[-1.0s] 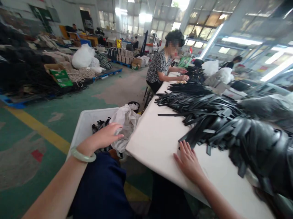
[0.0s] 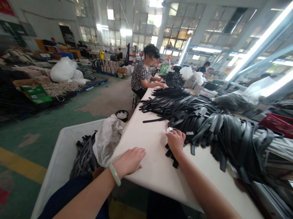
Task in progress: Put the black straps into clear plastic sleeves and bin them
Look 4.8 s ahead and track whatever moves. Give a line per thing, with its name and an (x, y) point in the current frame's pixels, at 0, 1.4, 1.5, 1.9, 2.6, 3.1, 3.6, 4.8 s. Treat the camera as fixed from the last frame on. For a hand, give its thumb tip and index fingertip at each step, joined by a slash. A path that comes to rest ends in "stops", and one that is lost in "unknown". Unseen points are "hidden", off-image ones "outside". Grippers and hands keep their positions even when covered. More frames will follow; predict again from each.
clear plastic sleeve: (168, 130) (123, 182) (123, 175) (121, 174) (115, 189) hidden hidden (122, 181)
black strap: hidden hidden hidden hidden hidden (179, 146) (170, 154) (162, 149)
left hand: (141, 167)/(148, 154) (133, 147)/(131, 147) (135, 150)/(134, 150) (133, 155)/(135, 147) (135, 158)/(133, 159) (137, 164)/(129, 161) (136, 175)/(130, 167) (141, 164)/(136, 172)
right hand: (166, 135)/(166, 138) (145, 174)/(146, 177) (143, 162)/(142, 158) (133, 161)/(134, 159) (144, 152)/(144, 152) (169, 153)/(176, 162) (141, 166)/(146, 170) (150, 147)/(140, 144)

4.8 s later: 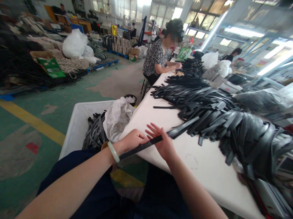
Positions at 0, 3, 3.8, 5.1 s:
clear plastic sleeve: (133, 152) (164, 139) (153, 158) (96, 122)
black strap: (174, 132) (178, 151) (155, 165) (96, 122)
left hand: (151, 142)/(145, 147) (136, 132)/(137, 134) (144, 137)/(143, 137) (86, 132)/(81, 130)
right hand: (162, 128)/(151, 125) (165, 135)/(165, 128) (148, 137)/(153, 142) (124, 116)/(126, 109)

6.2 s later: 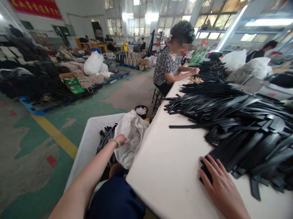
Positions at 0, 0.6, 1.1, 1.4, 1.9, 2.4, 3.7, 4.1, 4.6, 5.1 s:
clear plastic sleeve: hidden (183, 193) (180, 191) (179, 190) (176, 189) outside outside outside outside outside
black strap: hidden hidden hidden (219, 186) (238, 164) outside outside (237, 203) (223, 190) (220, 200)
left hand: (131, 136)/(130, 137) (189, 162)/(177, 162) (197, 215)/(195, 206) (189, 205)/(187, 206) (176, 192)/(180, 199) (178, 208)/(173, 212) outside outside outside/(181, 193) outside
right hand: (201, 172)/(203, 158) (200, 202)/(186, 183) outside (205, 168)/(210, 183) (210, 173)/(208, 182) outside outside (188, 211)/(180, 203) (198, 190)/(185, 184) (189, 202)/(177, 195)

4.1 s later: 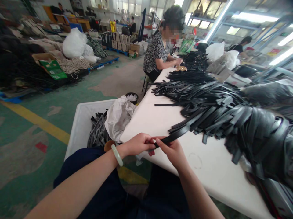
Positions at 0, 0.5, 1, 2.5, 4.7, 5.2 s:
clear plastic sleeve: (139, 159) (134, 157) (131, 164) (140, 158) (138, 154) (133, 165)
black strap: (182, 131) (178, 129) (176, 133) (167, 128) (172, 139) (160, 145)
left hand: (158, 148)/(156, 150) (156, 149)/(156, 137) (158, 146)/(151, 157) (156, 144)/(151, 146) (154, 146)/(153, 146) (158, 162)/(159, 161)
right hand: (157, 140)/(154, 140) (164, 131)/(158, 132) (159, 137)/(153, 139) (163, 121)/(154, 126) (163, 139)/(158, 130) (184, 128)/(169, 128)

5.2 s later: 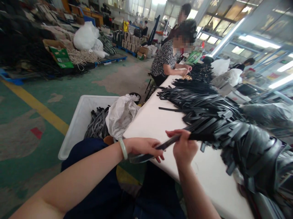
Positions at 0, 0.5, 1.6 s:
clear plastic sleeve: (140, 159) (157, 161) (157, 160)
black strap: (167, 144) (174, 166) (161, 168)
left hand: (165, 159)/(164, 158) (149, 130)/(148, 131) (150, 140)/(145, 137)
right hand: (191, 131)/(176, 129) (164, 135)/(161, 134) (148, 136)/(149, 141)

